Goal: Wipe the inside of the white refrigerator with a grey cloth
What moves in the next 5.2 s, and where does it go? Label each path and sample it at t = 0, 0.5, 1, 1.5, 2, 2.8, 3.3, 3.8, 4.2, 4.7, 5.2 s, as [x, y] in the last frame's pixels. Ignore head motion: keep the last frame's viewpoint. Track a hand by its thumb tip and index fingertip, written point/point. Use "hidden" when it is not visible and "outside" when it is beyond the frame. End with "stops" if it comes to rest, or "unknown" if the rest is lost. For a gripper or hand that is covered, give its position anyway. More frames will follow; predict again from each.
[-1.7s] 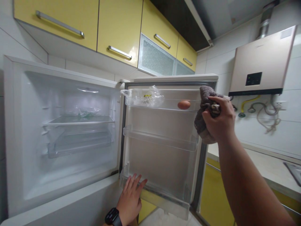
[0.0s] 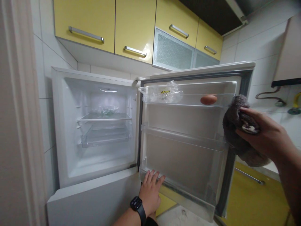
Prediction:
grey cloth: [241, 131] [233, 150] [229, 173] [225, 160] [212, 149] hidden hidden [159, 131] [221, 153] [230, 145] [224, 209]
white refrigerator door: [185, 138] [185, 136] [183, 135] [184, 135] [184, 135] [185, 133] [189, 134] [188, 134] [183, 133] [179, 133] [175, 130]
left hand: [159, 196]/[165, 178] [159, 195]/[166, 177] [157, 195]/[166, 176] [155, 195]/[164, 176] [156, 196]/[164, 176] [159, 193]/[167, 174] [161, 193]/[167, 173] [163, 190]/[166, 172] [157, 192]/[167, 173] stops
right hand: [235, 129]/[240, 110] [228, 148]/[232, 133] [226, 171]/[229, 155] [216, 161]/[238, 151] [201, 158]/[204, 144] unknown

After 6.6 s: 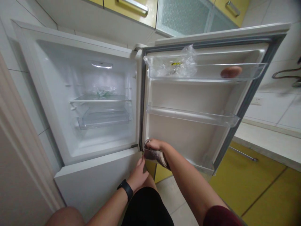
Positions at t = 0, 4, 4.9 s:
grey cloth: [155, 154] [253, 115] [295, 58]
white refrigerator door: [193, 113] [177, 114] [177, 117]
left hand: [146, 172]/[146, 155] [153, 168]/[161, 162] [158, 168]/[166, 161]
right hand: [145, 147]/[148, 148] [262, 103]/[269, 90] outside

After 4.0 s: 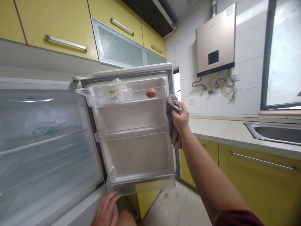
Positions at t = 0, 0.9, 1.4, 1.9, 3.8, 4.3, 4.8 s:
grey cloth: [173, 119] [173, 84] [179, 128] [184, 193] [192, 113] [194, 188] [186, 166]
left hand: [117, 204]/[125, 192] [123, 201]/[130, 187] [124, 200]/[130, 187] [125, 199]/[130, 187] unknown
right hand: [174, 110]/[174, 101] [170, 74]/[169, 65] [177, 123]/[174, 111] [181, 185]/[179, 174] [185, 97]/[180, 85] [191, 176]/[185, 163] [182, 153]/[180, 144]

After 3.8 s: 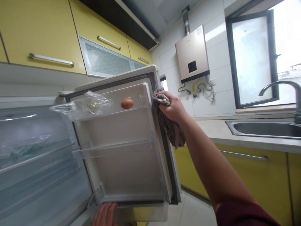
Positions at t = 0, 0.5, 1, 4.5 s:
grey cloth: [168, 119] [180, 189] [172, 168] [174, 138]
right hand: [162, 106]/[156, 96] [177, 178]/[171, 166] [168, 156]/[166, 148] [167, 125]/[165, 118]

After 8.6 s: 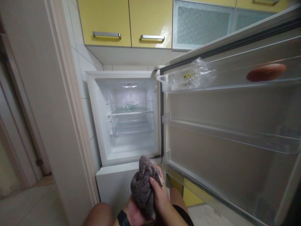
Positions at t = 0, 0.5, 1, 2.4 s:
grey cloth: [145, 185] [149, 186] [145, 160] [159, 109]
left hand: [144, 180]/[157, 182] [144, 173]/[154, 172] [141, 155]/[148, 151] [162, 106]/[162, 106]
right hand: [151, 178]/[151, 166] [158, 175]/[158, 166] [188, 177]/[191, 180] [188, 174]/[193, 177]

